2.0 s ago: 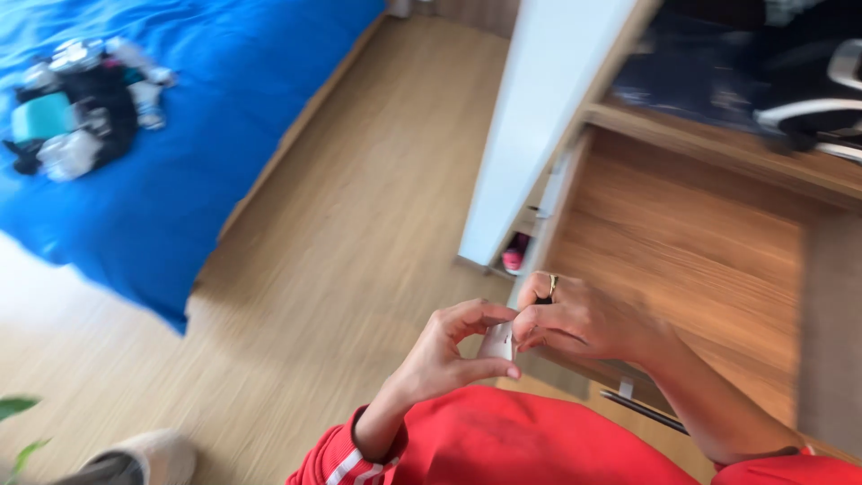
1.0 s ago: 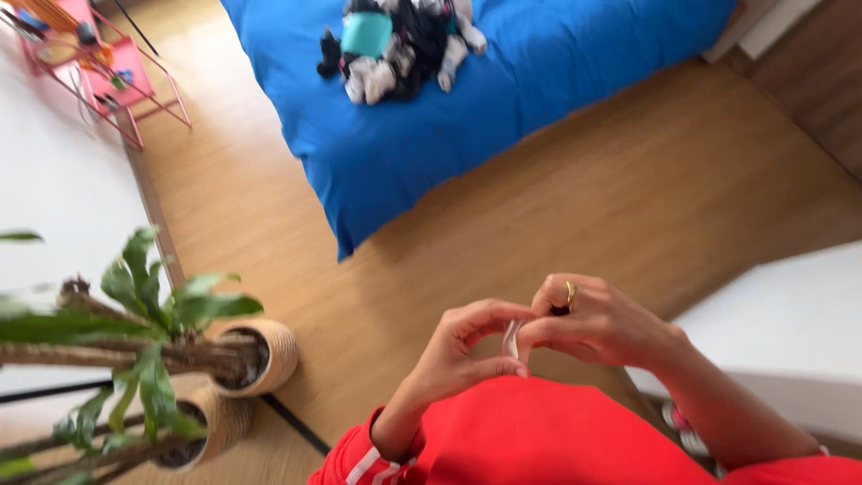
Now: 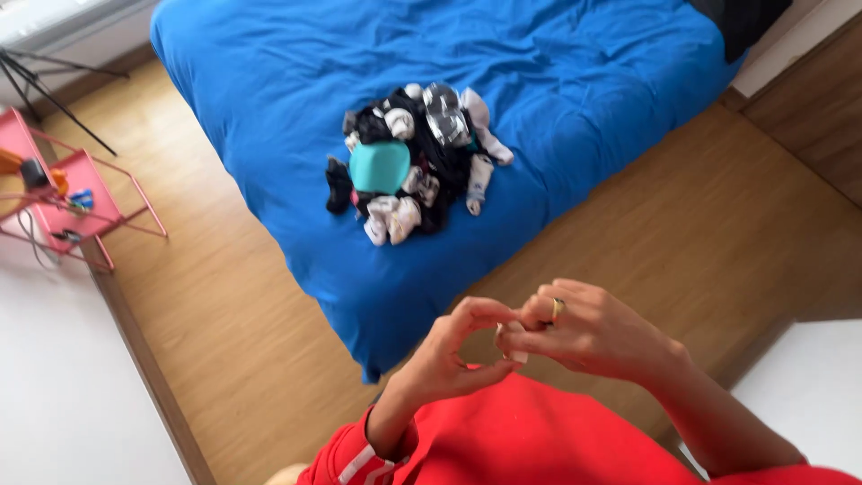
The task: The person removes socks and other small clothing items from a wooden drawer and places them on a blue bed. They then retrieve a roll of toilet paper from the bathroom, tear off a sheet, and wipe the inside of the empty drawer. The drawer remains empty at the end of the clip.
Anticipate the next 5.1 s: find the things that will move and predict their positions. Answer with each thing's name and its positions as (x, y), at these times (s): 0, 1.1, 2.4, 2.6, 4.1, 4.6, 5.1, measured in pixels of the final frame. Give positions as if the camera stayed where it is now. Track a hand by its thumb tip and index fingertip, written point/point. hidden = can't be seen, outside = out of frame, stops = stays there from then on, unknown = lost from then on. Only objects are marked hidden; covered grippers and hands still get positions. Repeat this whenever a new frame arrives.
small pale pink packet: (510, 344) (449, 235) (400, 235) (374, 239) hidden hidden hidden
left hand: (516, 361)/(507, 316) (457, 266)/(451, 186) (396, 229)/(403, 222) (367, 237)/(365, 236) (630, 332)/(628, 330) outside outside
right hand: (517, 333)/(508, 342) (472, 224)/(446, 231) (415, 207)/(402, 198) (393, 209)/(382, 203) (441, 305)/(460, 336) unknown

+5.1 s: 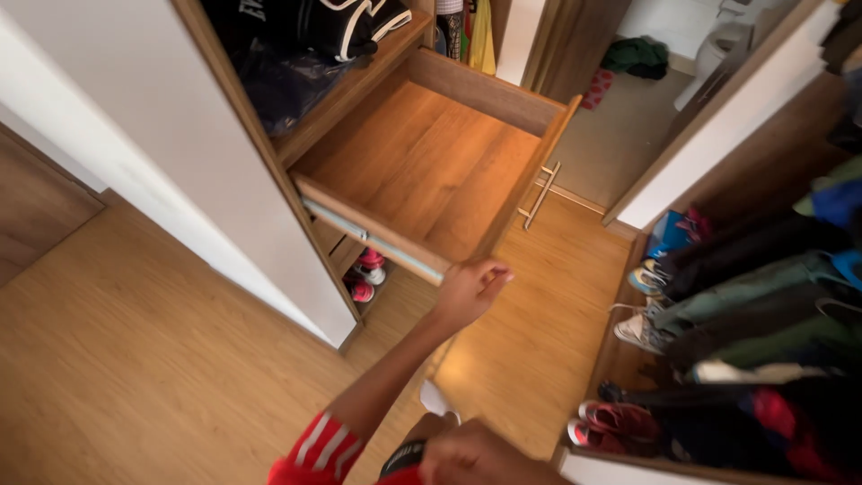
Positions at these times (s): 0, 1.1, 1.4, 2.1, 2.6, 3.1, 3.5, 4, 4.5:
wooden drawer: (431, 168) (431, 168) (444, 178) (457, 186) (461, 181) (469, 157) (461, 163) (461, 163) (467, 168)
left hand: (510, 277)/(509, 271) (450, 259)/(406, 284) (447, 275)/(439, 293) (457, 298)/(456, 313) (465, 293)/(468, 308) (492, 274)/(461, 286) (510, 278)/(492, 287) (552, 255)/(514, 239) (563, 232)/(536, 208)
right hand: (427, 470)/(427, 482) (526, 97)/(523, 74) (540, 122)/(542, 120) (560, 128)/(564, 121) (561, 128)/(577, 125) (538, 150)/(521, 114) (538, 226)/(499, 218) (558, 233)/(522, 231) (588, 184)/(557, 172)

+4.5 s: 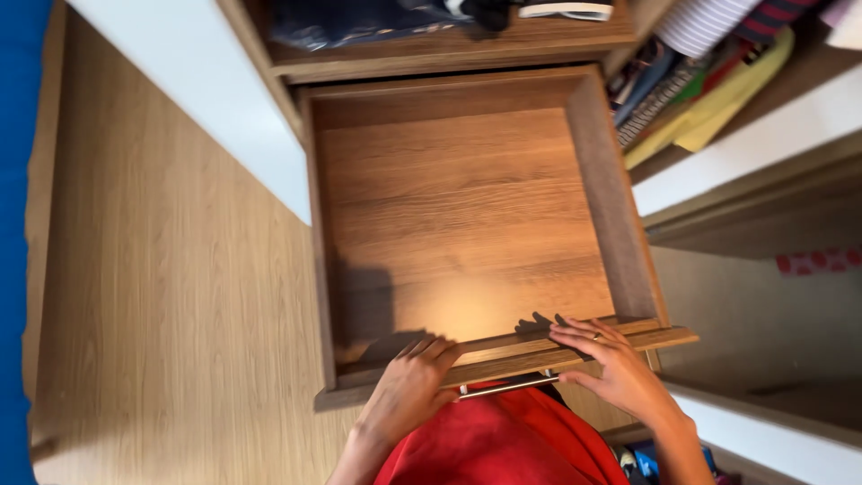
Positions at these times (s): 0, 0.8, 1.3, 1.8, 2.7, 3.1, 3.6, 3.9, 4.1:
wooden drawer: (471, 232) (482, 215) (486, 202) (486, 202) (486, 202) (486, 202) hidden hidden hidden
left hand: (460, 398)/(465, 348) (448, 366)/(466, 348) (486, 311)/(465, 318) (510, 286)/(482, 233) (545, 317)/(531, 257) (800, 321)/(814, 279) outside outside outside
right hand: (556, 380)/(546, 333) (561, 350)/(547, 330) (553, 309)/(542, 297) (514, 288)/(510, 221) (589, 322)/(592, 285) (854, 345)/outside outside outside outside

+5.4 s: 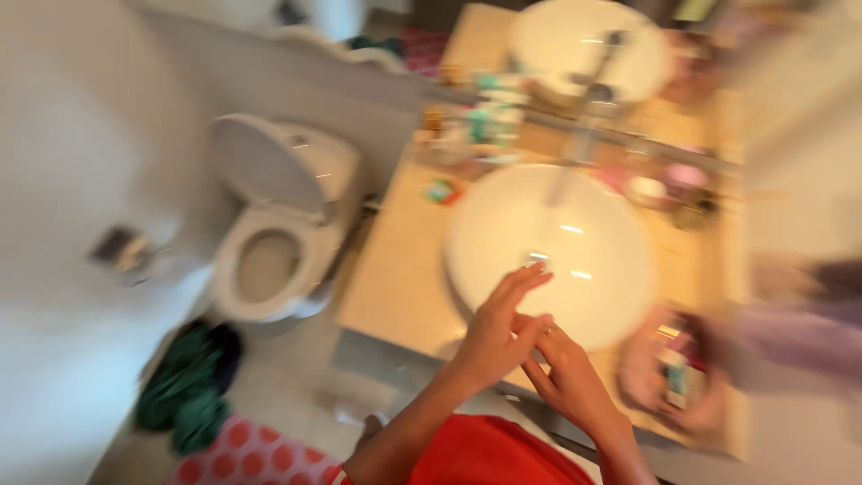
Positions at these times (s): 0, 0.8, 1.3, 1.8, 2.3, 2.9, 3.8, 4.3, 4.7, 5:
toilet paper roll: hidden (155, 268) (155, 268) (158, 274) (170, 276) (158, 264) (51, 231) hidden hidden hidden
sheet of toilet paper: hidden hidden hidden (180, 292) (209, 295) (192, 301) (161, 290) (238, 339) outside outside
left hand: (544, 315)/(546, 270) (150, 305)/(149, 300) (189, 290)/(190, 295) (172, 288)/(175, 304) (199, 292)/(197, 296) (171, 270)/(168, 264) (137, 304)/(156, 299) (206, 309)/(272, 309) (502, 435)/(542, 433) (746, 440)/(804, 406)
right hand: (520, 353)/(508, 329) (150, 286)/(155, 283) (162, 277)/(183, 252) (186, 290)/(192, 291) (187, 284)/(202, 289) (188, 302)/(199, 312) (181, 269)/(182, 255) (243, 363)/(241, 354) outside outside

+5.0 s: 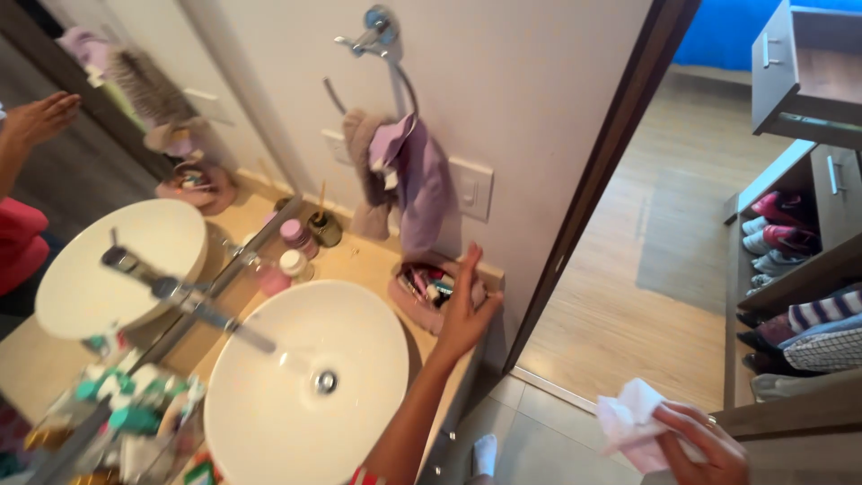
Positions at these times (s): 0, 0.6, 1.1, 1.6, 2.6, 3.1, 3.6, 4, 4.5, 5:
sheet of toilet paper: (633, 423) (678, 251) (804, 144) (799, 44) outside outside outside outside outside outside
left hand: (499, 294)/(478, 250) (557, 193)/(514, 171) (803, 140)/(782, 126) (791, 39)/(791, 39) outside outside outside outside outside outside
right hand: (662, 425)/(658, 412) (701, 258)/(700, 244) (815, 147)/(828, 120) (816, 55)/(809, 47) outside outside outside outside outside outside

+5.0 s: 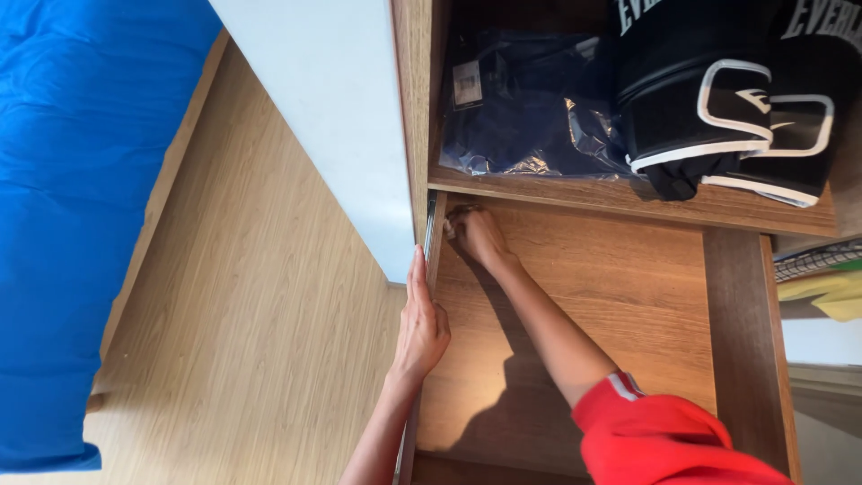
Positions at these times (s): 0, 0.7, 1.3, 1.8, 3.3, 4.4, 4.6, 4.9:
sheet of toilet paper: (450, 226) (694, 250) (515, 216) (470, 212) (454, 308) (635, 239) (525, 303) (550, 293)
left hand: (431, 312)/(422, 250) (438, 325)/(446, 255) (439, 308)/(449, 252) (440, 312)/(444, 249) (430, 319)/(431, 257) (449, 329)/(469, 289) stops
right hand: (450, 227)/(442, 227) (696, 256)/(694, 251) (523, 237)/(523, 214) (482, 223)/(469, 213) (456, 323)/(454, 325) (640, 256)/(629, 240) (544, 299)/(515, 315) (567, 308)/(558, 304)

